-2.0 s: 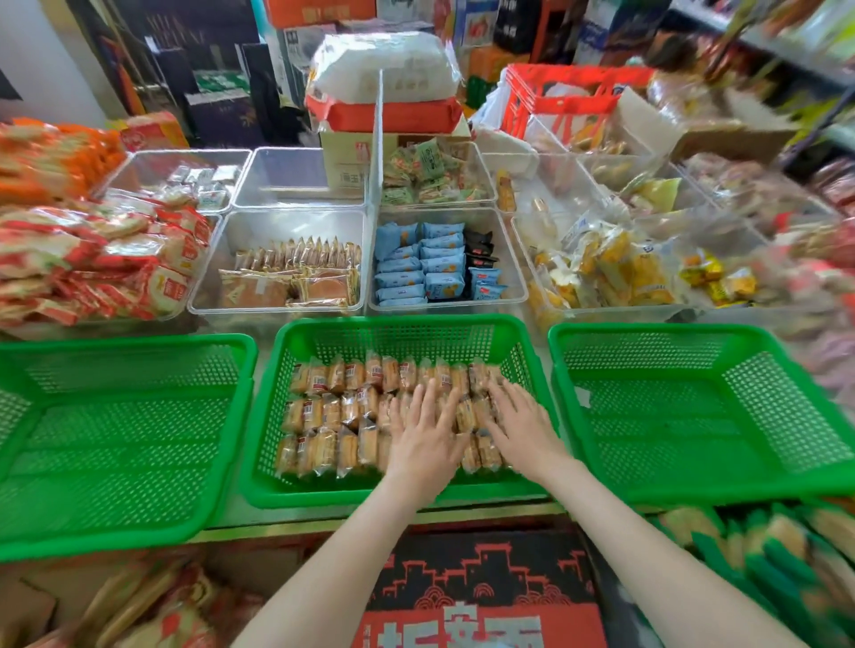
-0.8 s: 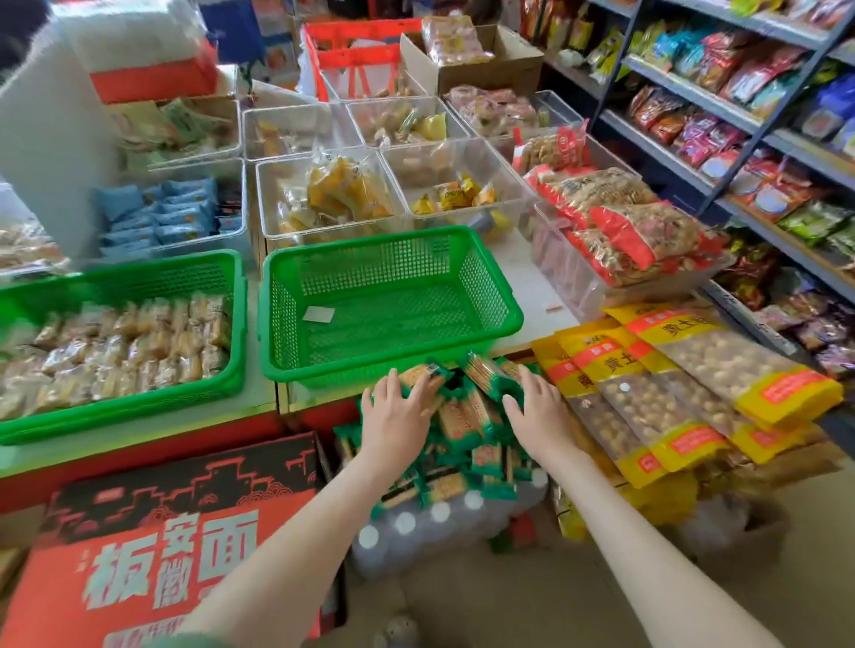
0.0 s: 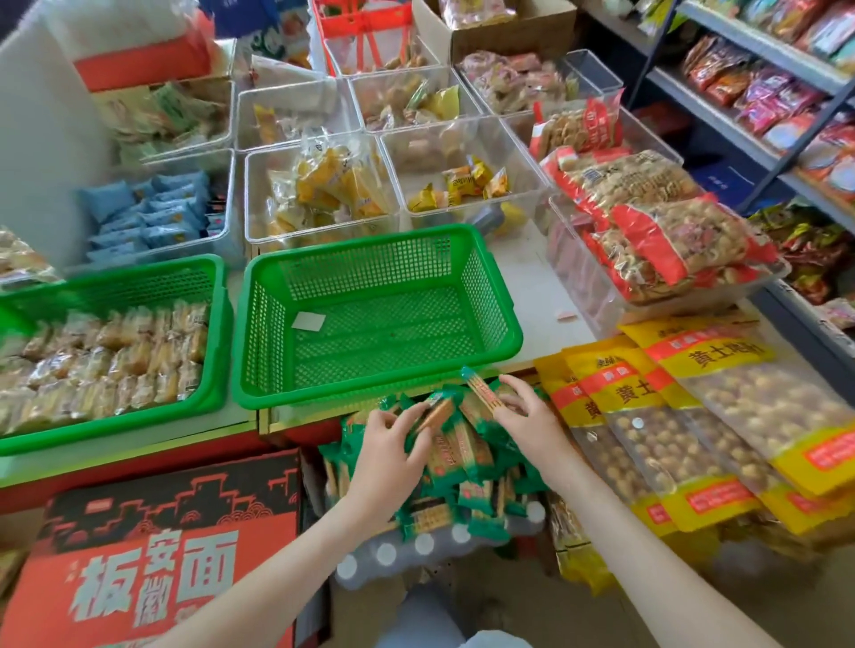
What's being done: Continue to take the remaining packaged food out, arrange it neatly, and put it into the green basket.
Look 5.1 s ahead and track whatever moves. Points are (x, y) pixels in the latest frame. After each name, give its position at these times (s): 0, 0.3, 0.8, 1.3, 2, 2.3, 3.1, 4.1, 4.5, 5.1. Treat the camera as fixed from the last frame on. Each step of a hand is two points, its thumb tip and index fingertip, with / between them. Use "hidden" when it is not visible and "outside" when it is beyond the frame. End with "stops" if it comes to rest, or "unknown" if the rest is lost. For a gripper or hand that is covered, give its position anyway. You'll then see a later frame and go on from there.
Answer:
green cracker packet: (430, 418) (435, 381) (307, 326) (286, 349) (286, 357) stops
green cracker packet: (486, 395) (452, 361) (322, 304) (298, 345) (301, 356) stops
green cracker packet: hidden hidden hidden hidden hidden (354, 411) (385, 379) (316, 344) (312, 360) (300, 351)
green cracker packet: hidden hidden hidden hidden hidden (467, 406) (430, 361) (326, 328) (328, 357) (335, 348)
left hand: (430, 424)/(428, 394) (439, 403)/(432, 379) (294, 349)/(303, 319) (281, 363)/(278, 359) (303, 379)/(300, 358) (417, 456)/(415, 415) (399, 379)/(382, 344) (283, 349)/(259, 326) (272, 344)/(261, 328) (347, 428)/(357, 401)
right hand: (491, 405)/(493, 372) (441, 377)/(443, 342) (304, 331)/(321, 292) (277, 365)/(301, 327) (338, 349)/(331, 332) (475, 409)/(482, 375) (440, 383)/(441, 349) (309, 345)/(330, 321) (318, 360)/(334, 343) (409, 436)/(370, 408)

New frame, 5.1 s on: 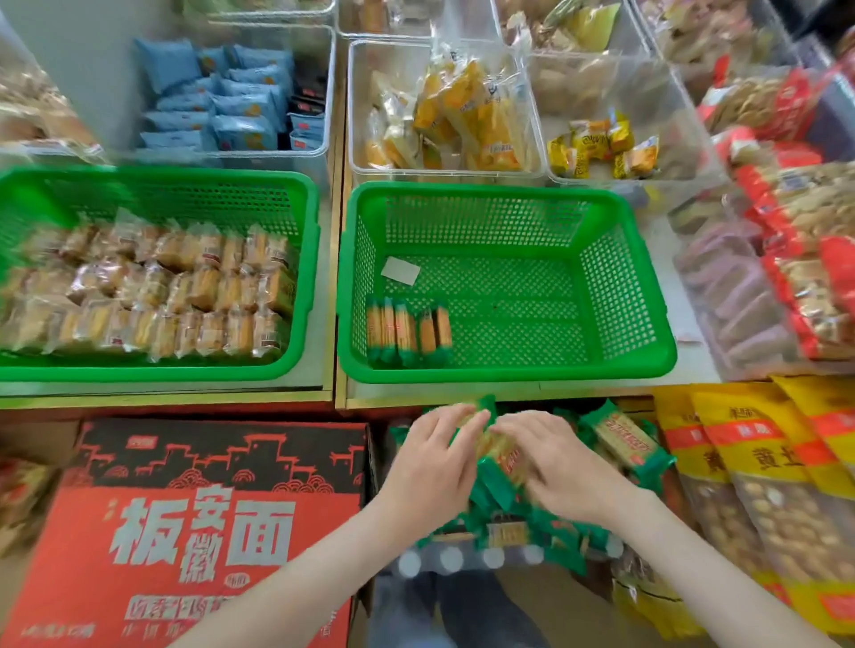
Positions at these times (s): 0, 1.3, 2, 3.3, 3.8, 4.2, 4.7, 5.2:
green cracker packet: (434, 331) (434, 331) (434, 331) (426, 328) (416, 324) stops
green cracker packet: (478, 421) (476, 318) (374, 264) stops
green cracker packet: (504, 464) (500, 328) (386, 256) (391, 265) stops
green cracker packet: hidden hidden hidden hidden hidden (468, 457) (479, 451) (569, 437)
left hand: (469, 446)/(479, 413) (464, 331)/(472, 326) (365, 275)/(355, 229) (385, 318)/(371, 287) (384, 363)/(378, 335) (439, 476)/(446, 434) (424, 464)/(427, 417) (487, 474)/(483, 427)
right hand: (531, 466)/(489, 421) (471, 331)/(466, 320) (366, 247)/(386, 253) (409, 320)/(431, 297) (393, 349)/(406, 294) (472, 472)/(458, 422) (482, 473)/(469, 418) (551, 465)/(572, 411)

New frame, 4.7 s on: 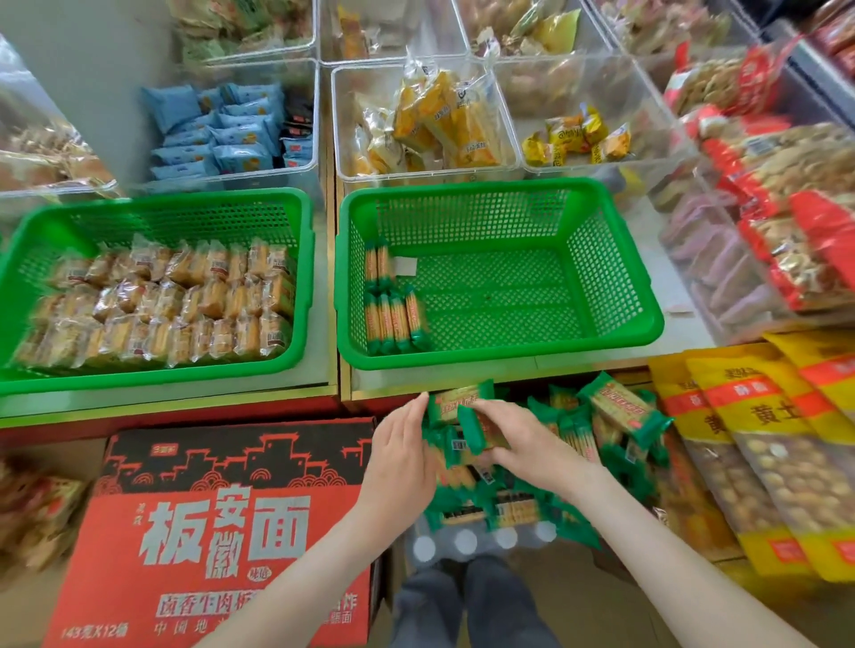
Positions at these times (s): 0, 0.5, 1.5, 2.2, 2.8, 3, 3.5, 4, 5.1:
green cracker packet: (458, 401) (465, 405) (440, 285) (426, 320) stops
green cracker packet: (478, 428) (557, 400) (457, 292) (440, 320) stops
green cracker packet: hidden hidden (452, 402) (452, 402) (485, 396) (485, 398) (487, 402) (525, 387) (451, 318)
green cracker packet: (623, 408) (623, 408) (623, 408) (623, 408) (623, 408) (623, 408) (608, 399) (610, 392) (460, 307)
left hand: (423, 438)/(423, 395) (488, 451)/(482, 407) (416, 291)/(418, 285) (405, 326)/(388, 307) (449, 413)/(482, 376) (451, 415)/(479, 379) (451, 435)/(461, 413) (511, 402)/(504, 384) (405, 322)/(383, 305)
right hand: (483, 448)/(466, 397) (543, 428)/(558, 374) (439, 295)/(448, 277) (431, 317)/(448, 287) (535, 430)/(545, 382) (547, 457)/(561, 409) (609, 418)/(620, 371) (605, 416)/(617, 366) (448, 308)/(468, 299)

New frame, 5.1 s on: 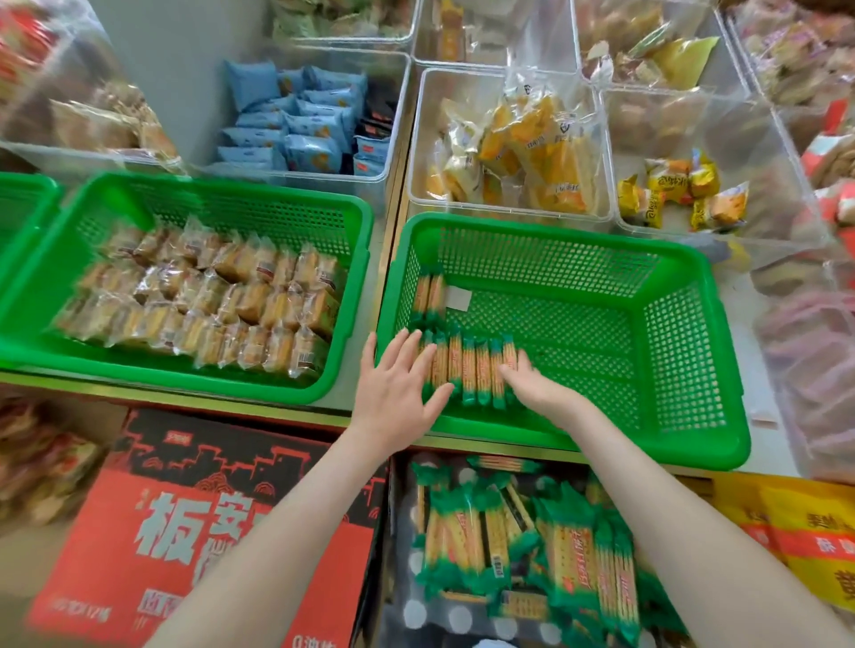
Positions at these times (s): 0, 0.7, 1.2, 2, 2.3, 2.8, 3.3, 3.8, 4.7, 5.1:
green cracker packet: hidden (483, 523) (494, 524) (589, 537) (608, 475) (525, 374) (528, 380) stops
green cracker packet: hidden hidden (651, 544) (679, 547) (627, 465) (534, 366) (547, 381) stops
green cracker packet: hidden hidden hidden hidden hidden (477, 535) (477, 535) (491, 524) (503, 542) (558, 544)
green cracker packet: hidden hidden hidden hidden hidden hidden hidden (614, 567) (607, 571) (644, 558)
left hand: (449, 381)/(428, 347) (466, 591)/(506, 555) (474, 551)/(522, 546) (620, 548)/(578, 496) (615, 447)/(603, 465) (467, 394)/(439, 369) (476, 412)/(468, 376) (453, 571)/(511, 533) (523, 572)/(505, 504) (585, 546)/(548, 514)
right hand: (497, 364)/(519, 353) (582, 541)/(608, 502) (613, 577)/(653, 544) (676, 574)/(722, 517) (627, 499)/(640, 436) (523, 378)/(548, 339) (547, 387)/(564, 357) (611, 580)/(641, 548) (611, 582)/(625, 536) (646, 579)/(667, 530)

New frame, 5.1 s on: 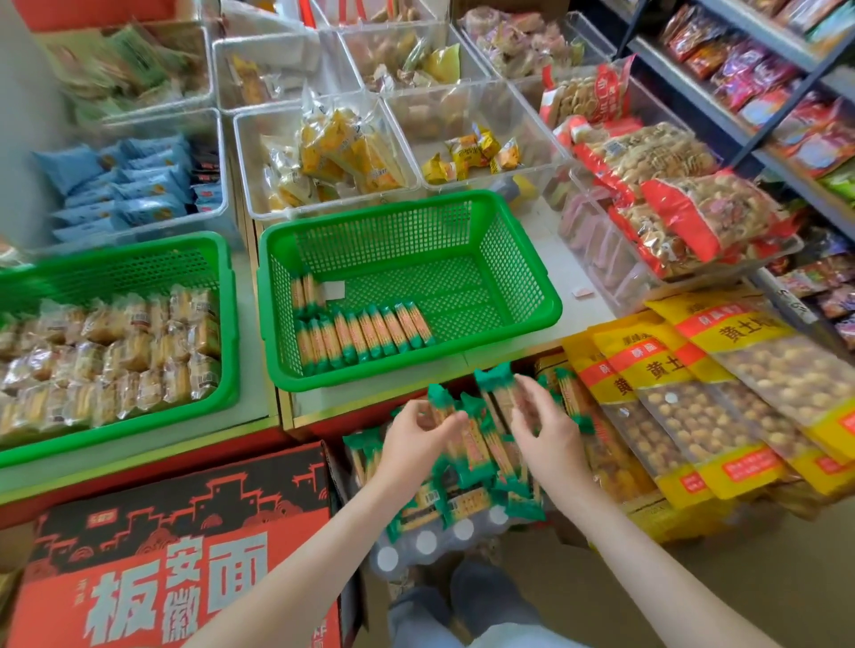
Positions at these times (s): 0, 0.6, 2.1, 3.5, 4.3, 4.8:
green cracker packet: (446, 418) (416, 305) (427, 321) stops
green cracker packet: (505, 398) (433, 306) (425, 318) (439, 317) stops
green cracker packet: hidden (384, 467) (384, 467) (397, 434) (456, 292) (459, 311)
green cracker packet: hidden hidden hidden (453, 390) (467, 286) (468, 305)
left hand: (463, 408)/(438, 405) (420, 276)/(417, 294) (369, 335)/(358, 322) (412, 444)/(399, 399) (413, 326)/(391, 296) (410, 324)/(390, 305)
right hand: (512, 413)/(514, 374) (420, 333)/(429, 277) (419, 323)/(422, 295) (438, 404)/(450, 355) (452, 296)/(465, 265) (446, 315)/(463, 300)

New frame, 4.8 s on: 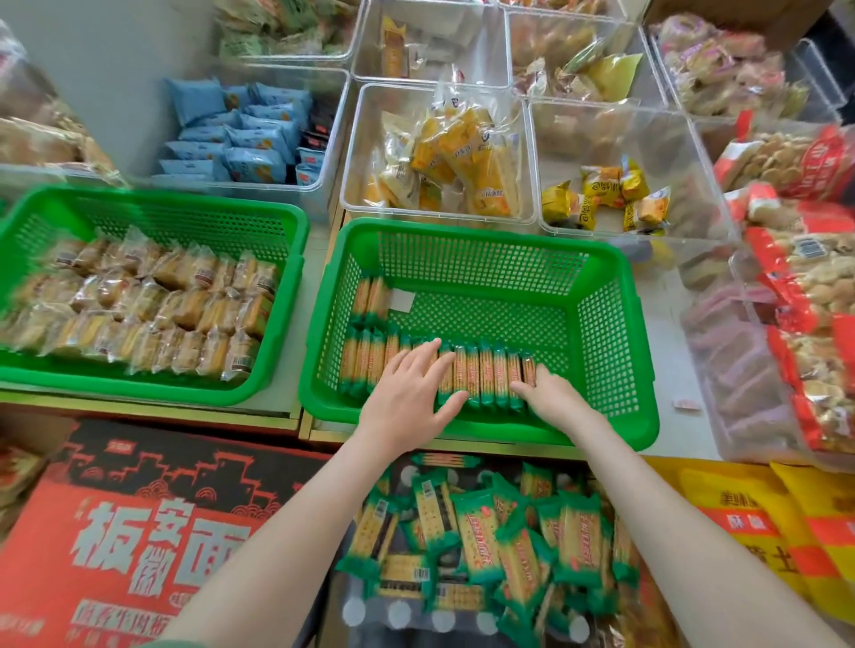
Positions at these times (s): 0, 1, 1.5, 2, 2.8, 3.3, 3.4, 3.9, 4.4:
green cracker packet: (370, 532) (368, 508) (428, 521) (547, 368) (540, 374) stops
green cracker packet: (510, 505) (518, 544) (459, 512) (570, 366) (553, 370) (557, 381) stops
green cracker packet: hidden hidden hidden (497, 525) (497, 525) (497, 525) (497, 525) (504, 501) (533, 496)
green cracker packet: hidden hidden hidden (578, 540) (578, 540) (578, 540) (578, 540) (567, 521) (557, 492)
left hand: (465, 390)/(452, 351) (375, 542)/(383, 493) (430, 524)/(434, 481) (476, 407)/(469, 359) (475, 400)/(458, 365) (462, 449)/(478, 422) (472, 510)/(494, 474) (512, 540)/(520, 482) (539, 525)/(536, 489)
right hand: (511, 378)/(537, 363) (498, 556)/(532, 504) (441, 521)/(468, 466) (545, 372)/(562, 359) (507, 401)/(544, 343) (574, 428)/(581, 391) (576, 497)/(590, 460) (550, 546)/(586, 496) (535, 516)/(549, 473)

